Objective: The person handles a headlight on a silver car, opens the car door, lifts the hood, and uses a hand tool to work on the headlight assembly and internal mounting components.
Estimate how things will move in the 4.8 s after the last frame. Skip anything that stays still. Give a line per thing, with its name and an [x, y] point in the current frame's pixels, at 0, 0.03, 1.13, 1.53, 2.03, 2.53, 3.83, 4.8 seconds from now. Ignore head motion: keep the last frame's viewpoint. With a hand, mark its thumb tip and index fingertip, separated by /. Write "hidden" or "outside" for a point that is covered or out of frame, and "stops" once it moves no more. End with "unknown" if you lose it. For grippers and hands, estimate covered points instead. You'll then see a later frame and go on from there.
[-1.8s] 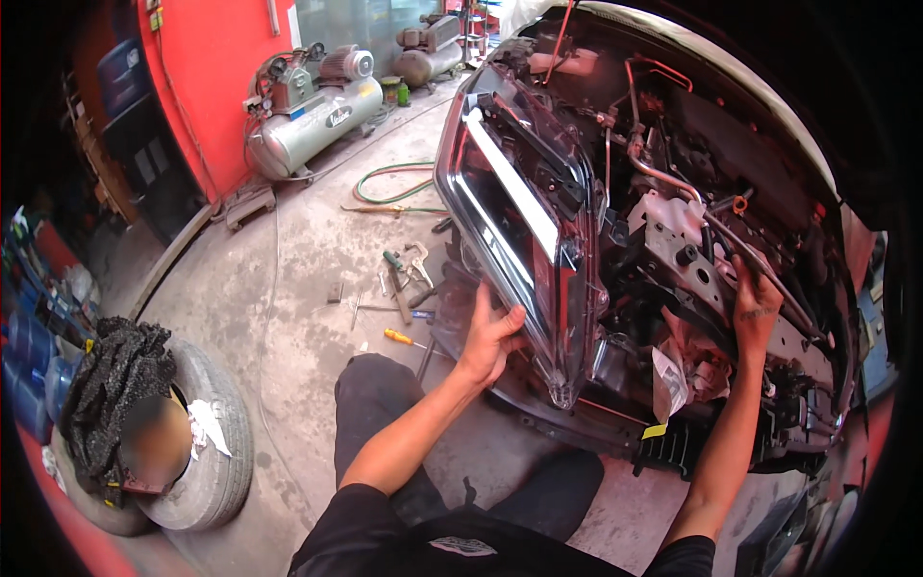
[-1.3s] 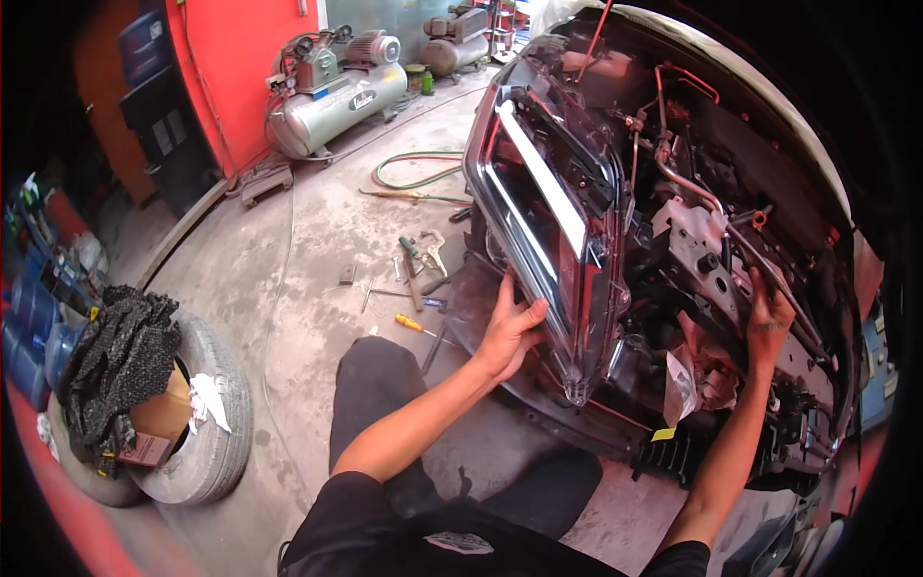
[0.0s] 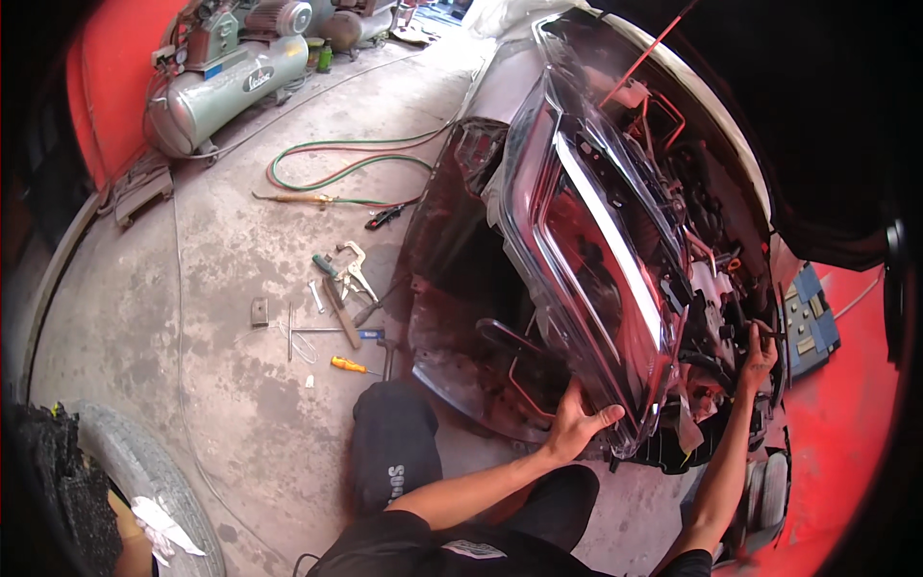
car headlight assembly: [594, 263] [595, 263] [582, 263] [576, 259] [578, 260] [602, 259] [623, 247] [605, 256]
T-handle socket wrench: [764, 330] [764, 331] [759, 331] [755, 328] [754, 328] [783, 337] stops
right hand: [755, 328]/[753, 321] [755, 328]/[753, 321] [753, 330]/[751, 323] [751, 329]/[749, 323] [753, 330]/[751, 323] [764, 329]/[760, 323] [773, 336]/[769, 329] [771, 344]/[765, 329]

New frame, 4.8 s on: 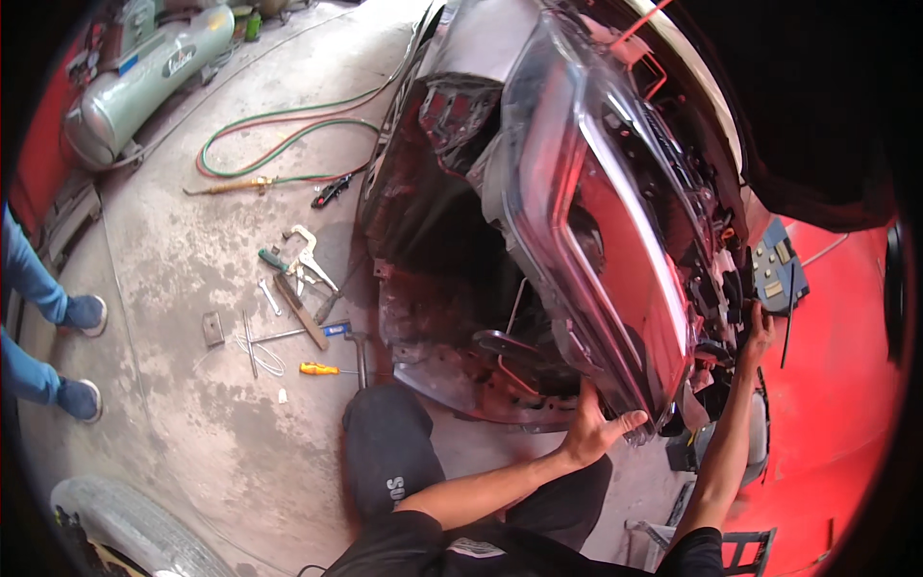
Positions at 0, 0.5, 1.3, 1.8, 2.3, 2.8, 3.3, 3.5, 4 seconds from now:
car headlight assembly: [598, 231] [563, 245] [606, 321] [615, 323] [601, 318] [638, 376] stops
T-handle socket wrench: [776, 312] [797, 288] [759, 382] [747, 374] [734, 365] [810, 277] [815, 276] [812, 265] [803, 276]
left hand: [641, 416]/[611, 360] [609, 410]/[591, 369] [599, 405]/[589, 358] [606, 408]/[592, 359] [594, 406]/[561, 391] [697, 389]/[694, 363] [731, 319]/[726, 313] [735, 322]/[730, 310] [722, 310]/[714, 305]
right hand: [762, 315]/[754, 298] [775, 298]/[777, 288] [795, 358]/[791, 350] [793, 336]/[784, 326] [802, 311]/[802, 296] [832, 268]/[820, 292] [819, 298]/[795, 255] [801, 286]/[795, 247] [774, 315]/[766, 296]

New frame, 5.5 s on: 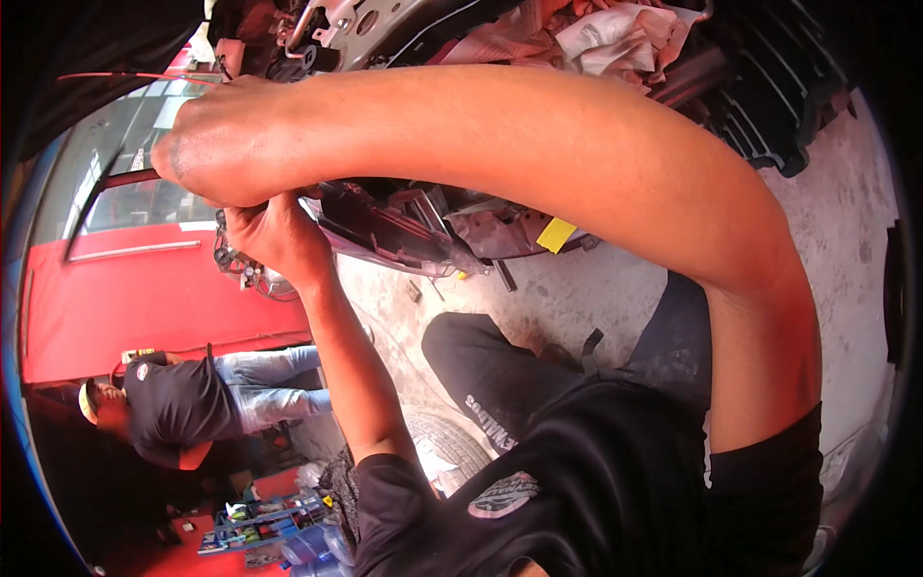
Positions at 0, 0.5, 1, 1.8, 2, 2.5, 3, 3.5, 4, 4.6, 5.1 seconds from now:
T-handle socket wrench: [137, 177] [135, 178] [132, 162] [160, 233] [217, 298] [446, 302] [556, 297] [582, 292] [561, 303] stops
left hand: [279, 160]/[276, 158] [273, 164]/[268, 160] [314, 157]/[305, 149] [207, 240]/[218, 210] [253, 299]/[261, 277] [453, 302]/[459, 297] [566, 300]/[574, 297] [597, 295]/[598, 295] [464, 286]/[470, 270] [272, 462]/[278, 469] [274, 460]/[279, 466]
right hand: [230, 180]/[219, 168] [223, 177]/[213, 168] [220, 171]/[205, 152] [328, 148]/[325, 140] [383, 178]/[384, 178] [399, 168]/[404, 161] [390, 154]/[398, 143] [435, 125]/[409, 104] [437, 154]/[426, 133] [437, 141]/[430, 128] [432, 147]/[432, 129]

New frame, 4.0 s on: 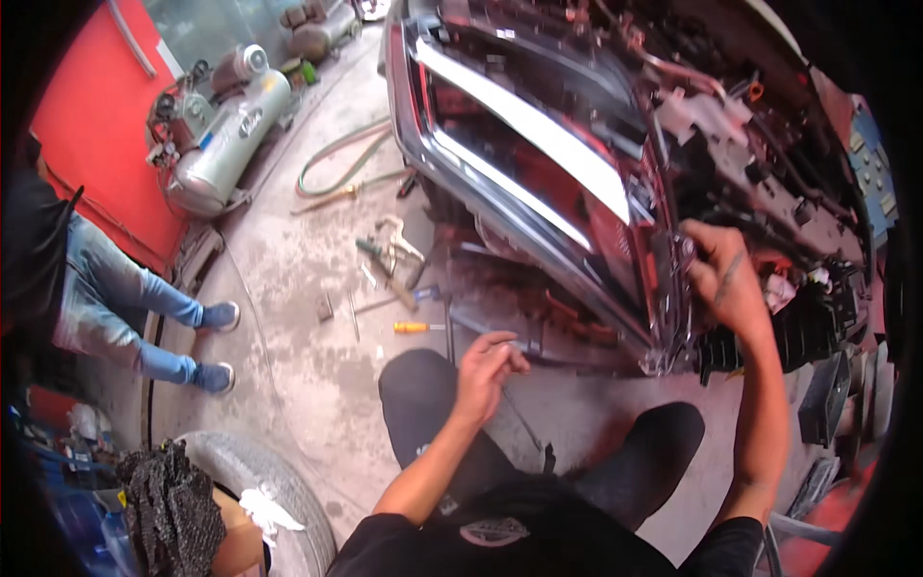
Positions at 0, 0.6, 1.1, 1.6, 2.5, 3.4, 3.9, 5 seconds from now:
left hand: [506, 352]/[513, 339] outside [247, 575]/outside [286, 567]/outside [306, 355]/[333, 373] [425, 273]/[437, 276] [438, 295]/[442, 292] [399, 306]/[400, 302]
right hand: [692, 263]/[684, 238] [695, 254]/[689, 238] [693, 256]/[693, 241] [697, 253]/[690, 237] [713, 257]/[699, 244] [729, 372]/[730, 352] [507, 348]/[506, 338] [494, 278]/[488, 261]

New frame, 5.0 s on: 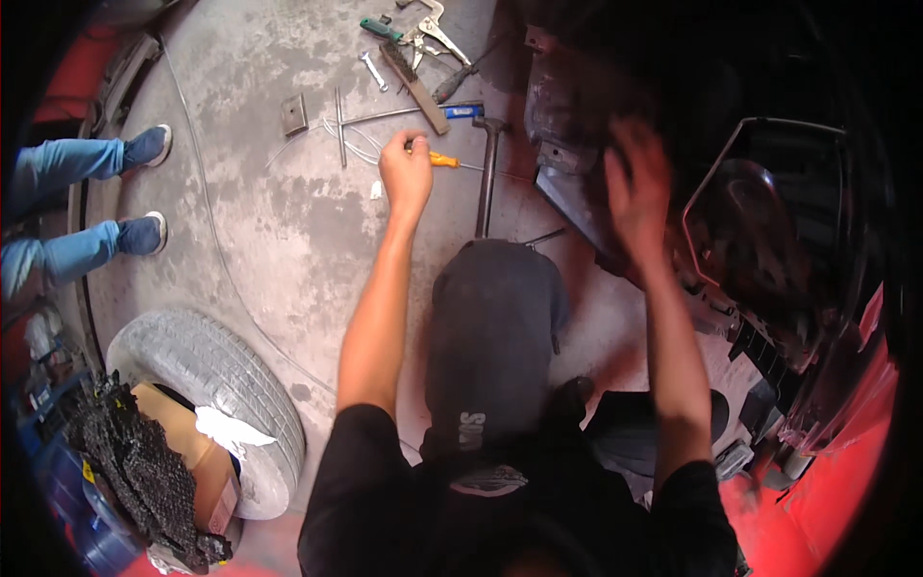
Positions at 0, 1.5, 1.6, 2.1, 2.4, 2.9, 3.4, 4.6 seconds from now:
long dark screwdriver: hidden [615, 319] [796, 549] hidden hidden hidden hidden hidden
left hand: [425, 136]/[426, 129] [588, 400]/[591, 358] [709, 575]/[721, 535] unknown
right hand: [614, 156]/[616, 128] [698, 531]/[712, 502] unknown

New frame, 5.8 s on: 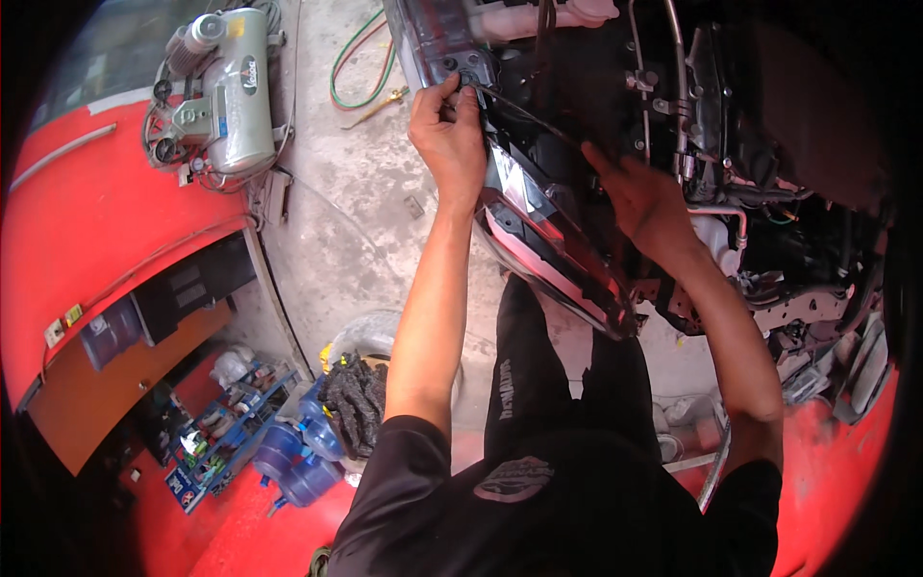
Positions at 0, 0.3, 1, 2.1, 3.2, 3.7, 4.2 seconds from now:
left hand: [470, 93]/[459, 80] [468, 93]/[456, 80] [467, 91]/[456, 80] [453, 89]/[453, 80] [446, 90]/[448, 82] [450, 88]/[452, 81] [461, 87]/[458, 74]
right hand: [626, 189]/[587, 142] [617, 173]/[589, 136] [613, 169]/[588, 134] [612, 163]/[587, 126] [612, 162]/[586, 123] [607, 159]/[582, 123] [605, 165]/[593, 131]

